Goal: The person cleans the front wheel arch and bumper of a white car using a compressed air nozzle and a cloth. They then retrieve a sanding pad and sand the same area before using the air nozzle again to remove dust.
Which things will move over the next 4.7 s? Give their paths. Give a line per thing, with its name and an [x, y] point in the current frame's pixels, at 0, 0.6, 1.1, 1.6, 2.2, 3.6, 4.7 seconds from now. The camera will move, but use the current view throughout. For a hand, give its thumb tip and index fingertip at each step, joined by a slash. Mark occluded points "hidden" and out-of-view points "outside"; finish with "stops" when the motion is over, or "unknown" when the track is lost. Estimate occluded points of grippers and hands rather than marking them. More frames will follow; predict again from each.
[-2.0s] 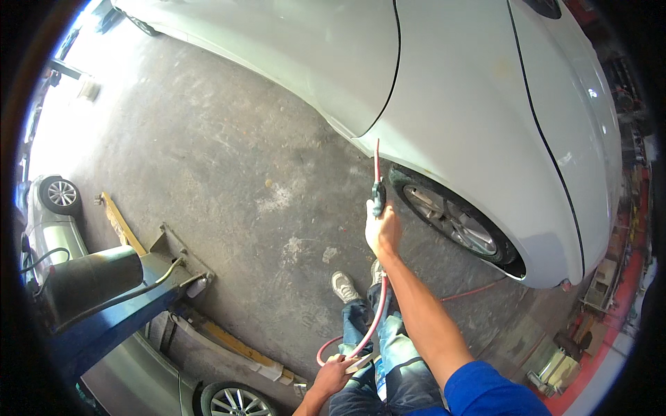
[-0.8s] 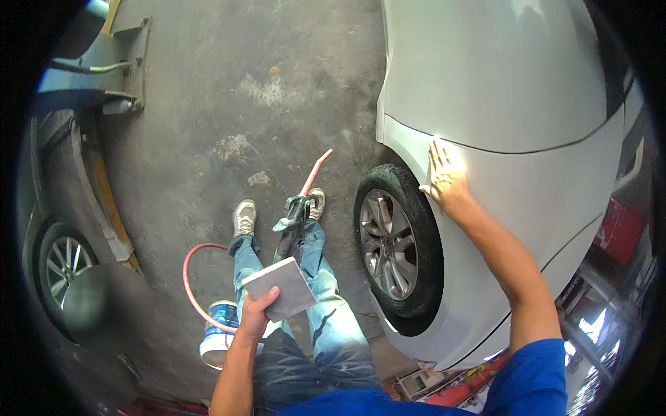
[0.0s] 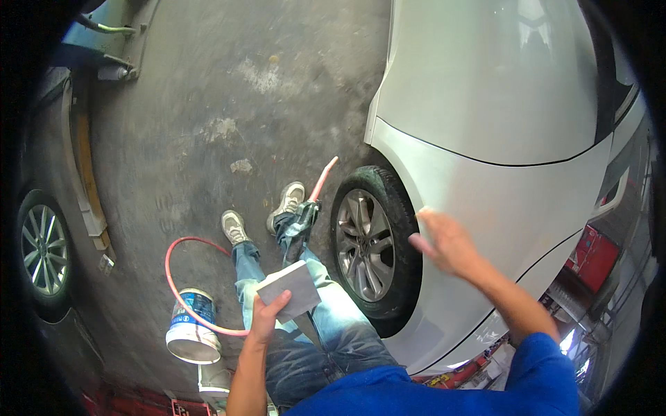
air blow gun with red nozzle and hose: [305, 217] [310, 202] [328, 197] [276, 211] [290, 215] stops
gray square sanding pad: [288, 291] [303, 274] [318, 252] [422, 178] [417, 169] [407, 160] [401, 158]
left hand: [287, 293]/[287, 280] [299, 270]/[295, 258] [294, 251]/[310, 250] [252, 261]/[275, 252] [272, 262]/[287, 257] [272, 264]/[285, 259] [270, 267]/[284, 264]
right hand: [414, 240]/[424, 218] [342, 234]/[329, 231] [313, 278]/[313, 248] [434, 187]/[422, 168] [430, 185]/[420, 158] [417, 174]/[411, 150] [408, 175]/[405, 149]

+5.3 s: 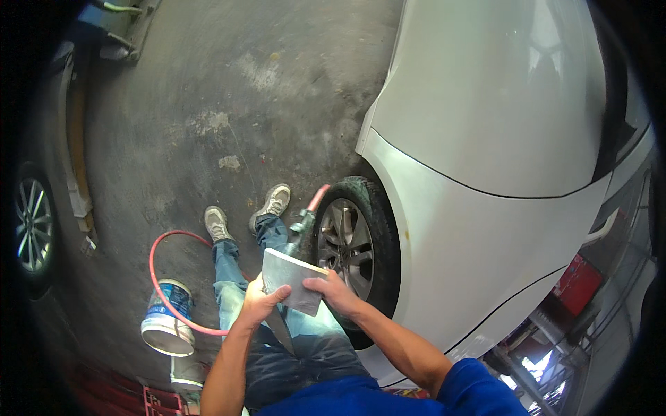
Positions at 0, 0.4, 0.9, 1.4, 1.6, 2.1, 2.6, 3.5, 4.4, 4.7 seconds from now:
air blow gun with red nozzle and hose: [303, 227] [329, 227] [349, 216] [379, 221] [352, 195] [376, 211] [557, 271] [351, 407] [324, 384] [317, 380]
gray square sanding pad: [293, 281] [312, 286] [309, 286] [249, 322] [216, 333] [205, 337] [248, 377] [246, 403] outside outside
left hand: [290, 289]/[285, 274] [314, 296]/[303, 272] [310, 298]/[304, 272] [247, 333]/[244, 311] [211, 344]/[204, 329] [199, 350]/[192, 330] [236, 389]/[240, 370] [246, 408]/[245, 397] outside outside/[241, 415]
right hand: [304, 281]/[293, 276] [310, 231]/[325, 225] [336, 203]/[349, 209] [365, 207]/[375, 211] [341, 179]/[350, 191] [370, 201]/[372, 209] [570, 256]/[553, 267] [359, 403]/[350, 405] [327, 382]/[321, 383] [319, 381]/[313, 380]

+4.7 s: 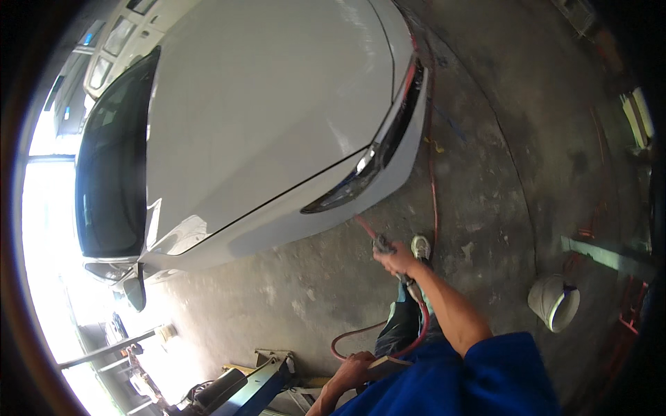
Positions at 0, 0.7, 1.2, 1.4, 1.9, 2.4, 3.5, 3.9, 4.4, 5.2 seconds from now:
air blow gun with red nozzle and hose: [385, 249] [428, 194] [450, 129] [453, 110] [453, 141] [436, 190] [412, 186] [467, 185] [571, 175] [616, 75]
gray square sanding pad: [387, 367] [450, 318] [503, 266] [506, 261] [506, 278] [496, 303] [475, 327] [471, 338] [457, 290] [558, 101]
left hand: [381, 376]/[376, 366] [440, 328]/[436, 321] [493, 270]/[491, 260] [501, 264]/[496, 254] [501, 284]/[496, 271] [491, 309]/[483, 300] [473, 335]/[463, 333] [467, 346]/[458, 335] [455, 299]/[438, 284] [560, 109]/[555, 109]
right hand: [374, 254]/[380, 258] [419, 200]/[424, 205] [442, 132]/[446, 137] [443, 111]/[448, 116] [450, 147]/[454, 150] [432, 197]/[429, 190] [403, 194]/[402, 186] [458, 190]/[461, 192] [575, 153]/[565, 152] unknown

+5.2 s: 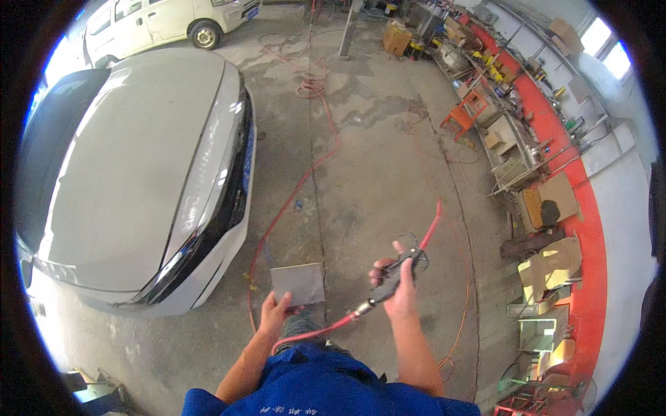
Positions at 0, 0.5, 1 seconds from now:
air blow gun with red nozzle and hose: [401, 270] [446, 177] [436, 124]
gray square sanding pad: [298, 284] [406, 204] [423, 137]
left hand: [288, 293]/[291, 289] [401, 204]/[399, 208] [418, 133]/[415, 138]
right hand: [412, 260]/[395, 244] [439, 175]/[433, 172] [433, 138]/[432, 141]

